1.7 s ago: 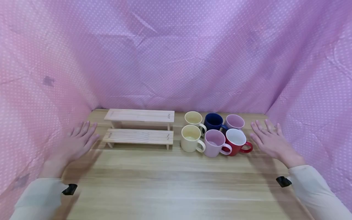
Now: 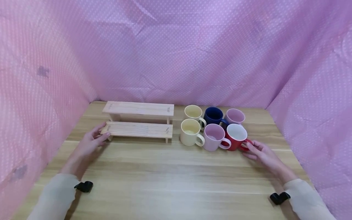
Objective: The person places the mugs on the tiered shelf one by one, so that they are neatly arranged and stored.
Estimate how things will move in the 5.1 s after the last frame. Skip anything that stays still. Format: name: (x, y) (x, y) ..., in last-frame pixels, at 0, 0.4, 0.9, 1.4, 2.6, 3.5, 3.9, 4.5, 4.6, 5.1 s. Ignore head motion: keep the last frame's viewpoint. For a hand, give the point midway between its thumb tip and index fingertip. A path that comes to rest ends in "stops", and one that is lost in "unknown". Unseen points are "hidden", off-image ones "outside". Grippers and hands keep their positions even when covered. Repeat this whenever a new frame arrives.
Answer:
red mug with white interior: (236, 137) (236, 137) (236, 138) (236, 137) (241, 130) (210, 108) (181, 104) (141, 100) (136, 99) (116, 96)
right hand: (245, 146) (244, 144) (249, 149) (249, 149) (256, 138) (223, 113) (192, 107) (150, 103) (144, 103) (123, 100)

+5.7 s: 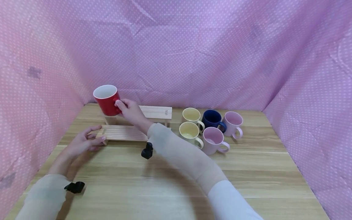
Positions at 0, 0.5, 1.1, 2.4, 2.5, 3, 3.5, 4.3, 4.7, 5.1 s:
pink mug: (212, 141) (212, 141) (212, 141) (212, 141) (212, 141) (212, 141) (212, 141) (217, 146) stops
right hand: (111, 102) (110, 103) (110, 103) (148, 109) (158, 110) (218, 123) (226, 142) (221, 145) stops

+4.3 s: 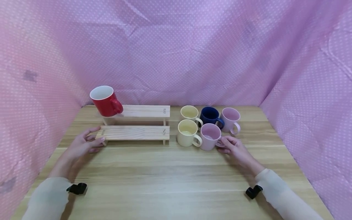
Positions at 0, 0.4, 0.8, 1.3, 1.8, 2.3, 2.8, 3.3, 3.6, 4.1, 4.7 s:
pink mug: (210, 137) (209, 136) (209, 136) (210, 137) (216, 126) (212, 118) (193, 111) (162, 104) (149, 101) (137, 102) (132, 102)
right hand: (219, 140) (218, 143) (218, 143) (219, 142) (229, 131) (227, 122) (205, 114) (173, 107) (157, 105) (143, 104) (138, 104)

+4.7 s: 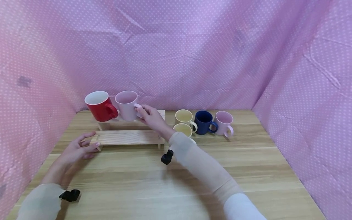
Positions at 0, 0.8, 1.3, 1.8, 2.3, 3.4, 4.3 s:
right hand: (133, 108) (134, 108) (141, 111) (158, 119) (198, 135) (192, 147) (190, 144)

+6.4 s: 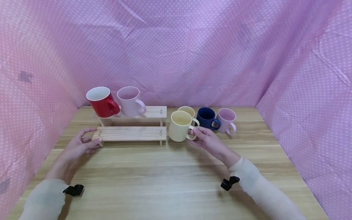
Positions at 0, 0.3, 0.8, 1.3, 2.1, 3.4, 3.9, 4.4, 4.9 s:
pale yellow mug: (180, 126) (175, 118) (167, 106) (160, 101) (153, 101) stops
right hand: (190, 132) (186, 124) (178, 112) (168, 106) (160, 106) (163, 110) (163, 109) (166, 107) (184, 106)

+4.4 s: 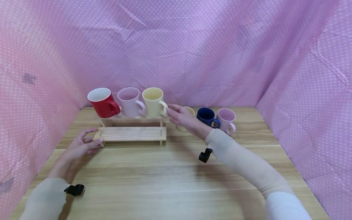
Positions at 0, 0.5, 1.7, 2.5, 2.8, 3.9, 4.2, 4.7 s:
pink mug: (225, 120) (225, 120) (225, 120) (225, 120) (226, 119) (226, 119) (228, 115) (224, 112)
right hand: (166, 107) (183, 107) (235, 121) (231, 127) (232, 128) (230, 128) (233, 126) (233, 127)

